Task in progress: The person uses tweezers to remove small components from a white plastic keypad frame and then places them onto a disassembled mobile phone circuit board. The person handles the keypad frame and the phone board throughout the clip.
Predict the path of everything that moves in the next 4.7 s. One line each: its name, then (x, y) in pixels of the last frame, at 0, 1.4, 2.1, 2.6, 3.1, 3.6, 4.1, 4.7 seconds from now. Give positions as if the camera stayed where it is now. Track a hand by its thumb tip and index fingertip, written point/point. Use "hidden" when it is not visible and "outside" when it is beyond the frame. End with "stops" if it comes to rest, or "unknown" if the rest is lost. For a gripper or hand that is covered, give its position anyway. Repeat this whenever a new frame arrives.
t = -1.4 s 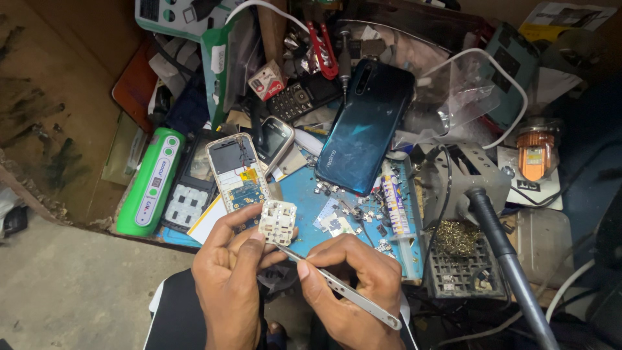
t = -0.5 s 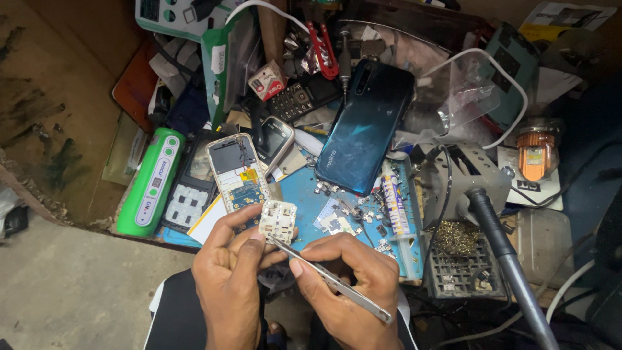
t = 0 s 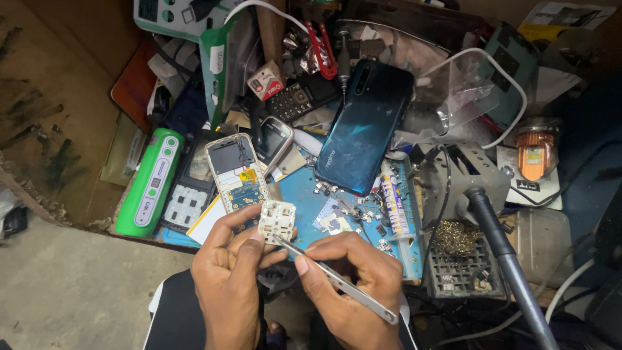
white plastic keypad frame: (277, 223) (277, 223) (276, 224) (232, 218) (249, 220) (260, 220) (262, 222) (264, 223)
metal tweezers: (336, 280) (354, 283) (343, 308) (332, 327) (326, 307) (329, 306) (347, 279) (324, 230)
left hand: (258, 233)/(259, 207) (259, 233)/(258, 207) (257, 234)/(257, 208) (212, 233)/(212, 207) (229, 233)/(229, 204) (239, 233)/(240, 205) stops
right hand: (301, 260)/(310, 254) (318, 258)/(327, 258) (307, 285)/(317, 286) (299, 309)/(313, 310) (305, 289)/(314, 287) (302, 285)/(315, 282) (333, 281)/(338, 261) (310, 226)/(315, 200)

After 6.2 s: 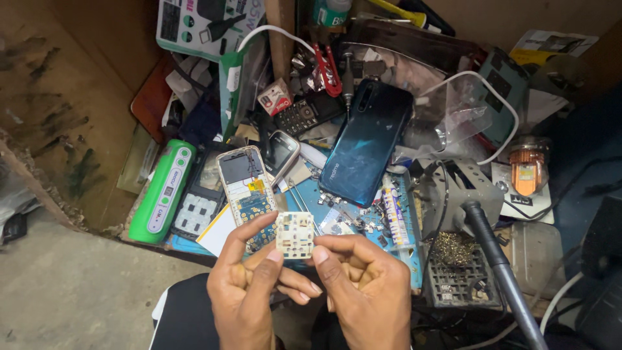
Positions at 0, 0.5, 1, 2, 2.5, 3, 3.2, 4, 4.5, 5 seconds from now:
white plastic keypad frame: (294, 235) (303, 237) (315, 233) (318, 237) (304, 246) (297, 272) (300, 271) (315, 266) (312, 273) (289, 231)
left hand: (276, 250)/(272, 213) (280, 252)/(276, 216) (216, 230)/(228, 225) (288, 256)/(278, 228) (275, 247)/(280, 226) (269, 244)/(287, 234) (273, 251)/(288, 240) (284, 259)/(301, 245) (284, 262)/(296, 266) (260, 241)/(275, 245)
right hand: (321, 253)/(315, 244) (324, 252)/(318, 253) (336, 252)/(329, 256) (342, 253)/(332, 256) (328, 261)/(321, 262) (323, 277)/(321, 285) (328, 277)/(323, 278) (342, 256)/(334, 254) (338, 257)/(327, 252) (340, 254)/(325, 242)

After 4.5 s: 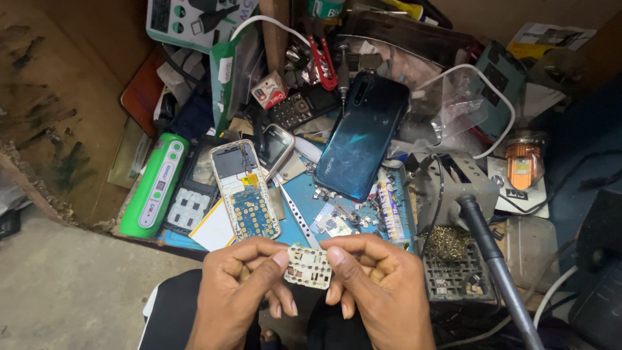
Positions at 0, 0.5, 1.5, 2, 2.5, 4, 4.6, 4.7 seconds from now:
white plastic keypad frame: (308, 267) (285, 226) (315, 229) (325, 228) (312, 240) (308, 248) (295, 254) (295, 254)
left hand: (280, 256)/(292, 260) (255, 236)/(271, 239) (289, 246)/(301, 242) (303, 256)/(307, 251) (278, 245)/(295, 242) (260, 236)/(266, 225) (219, 181)/(207, 181) (222, 180)/(212, 184)
right hand: (334, 252)/(323, 247) (336, 248)/(321, 237) (335, 248)/(327, 247) (349, 240)/(340, 240) (336, 246)/(330, 246) (332, 251)/(325, 252) (318, 256)/(312, 256) (318, 256)/(312, 256)

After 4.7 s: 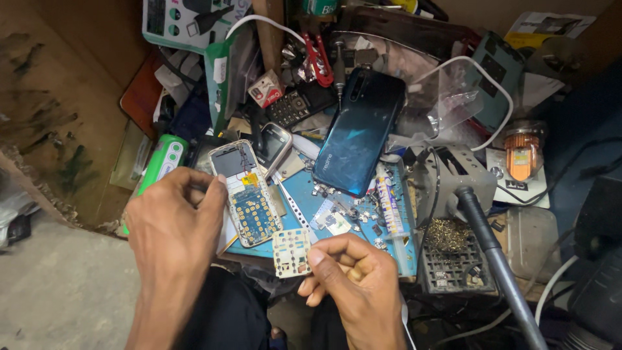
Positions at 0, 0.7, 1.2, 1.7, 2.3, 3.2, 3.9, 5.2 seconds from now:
white plastic keypad frame: (293, 254) (292, 253) (293, 252) (295, 249) (299, 247) (303, 249) (285, 249) (227, 231)
left hand: (218, 182)/(209, 186) (218, 182)/(209, 184) (224, 180)/(215, 183) (228, 192)/(214, 180) (231, 203)/(217, 186) (277, 251)/(291, 248) (259, 254)/(271, 254) (208, 243)/(219, 243)
right hand: (315, 255)/(309, 255) (316, 254)/(310, 256) (316, 252)/(310, 255) (319, 251)/(313, 253) (323, 251)/(317, 252) (326, 251)/(320, 251) (324, 255)/(320, 238) (328, 228)/(319, 203)

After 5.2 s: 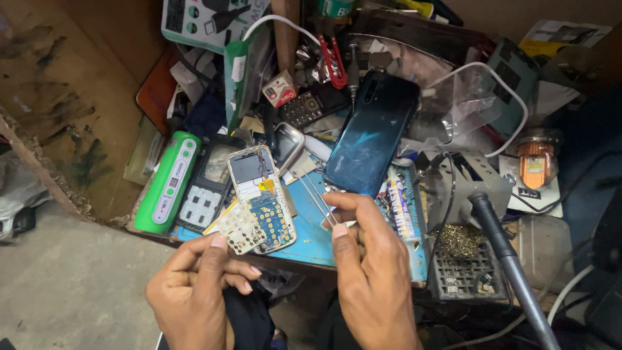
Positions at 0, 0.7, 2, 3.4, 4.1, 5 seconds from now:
white plastic keypad frame: (239, 229) (249, 233) stops
metal tweezers: (320, 203) (313, 222) (338, 232) (326, 242) (327, 243) (327, 249)
left hand: (220, 240)/(231, 241) (229, 243)/(237, 242) stops
right hand: (341, 229)/(332, 203) (316, 241)/(319, 222) (311, 235)/(322, 225) (303, 238)/(311, 231) (305, 239)/(312, 233) (303, 244)/(310, 237)

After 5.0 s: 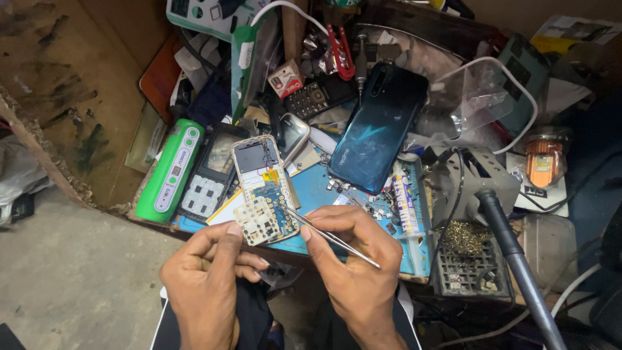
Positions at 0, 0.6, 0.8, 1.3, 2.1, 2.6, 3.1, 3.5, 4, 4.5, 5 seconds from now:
metal tweezers: (332, 238) (333, 238) (330, 237) (332, 237) (331, 237) (330, 237) (333, 237) (331, 240) (347, 240) (308, 237) (340, 229)
right hand: (308, 233)/(316, 226) (310, 234)/(318, 227) (308, 234)/(316, 227) (311, 234)/(319, 227) (312, 235)/(320, 228) (308, 234)/(316, 228) (312, 234)/(320, 229) (310, 237)/(318, 230) (315, 218)/(307, 203) (294, 236)/(274, 206) (313, 211)/(308, 197)

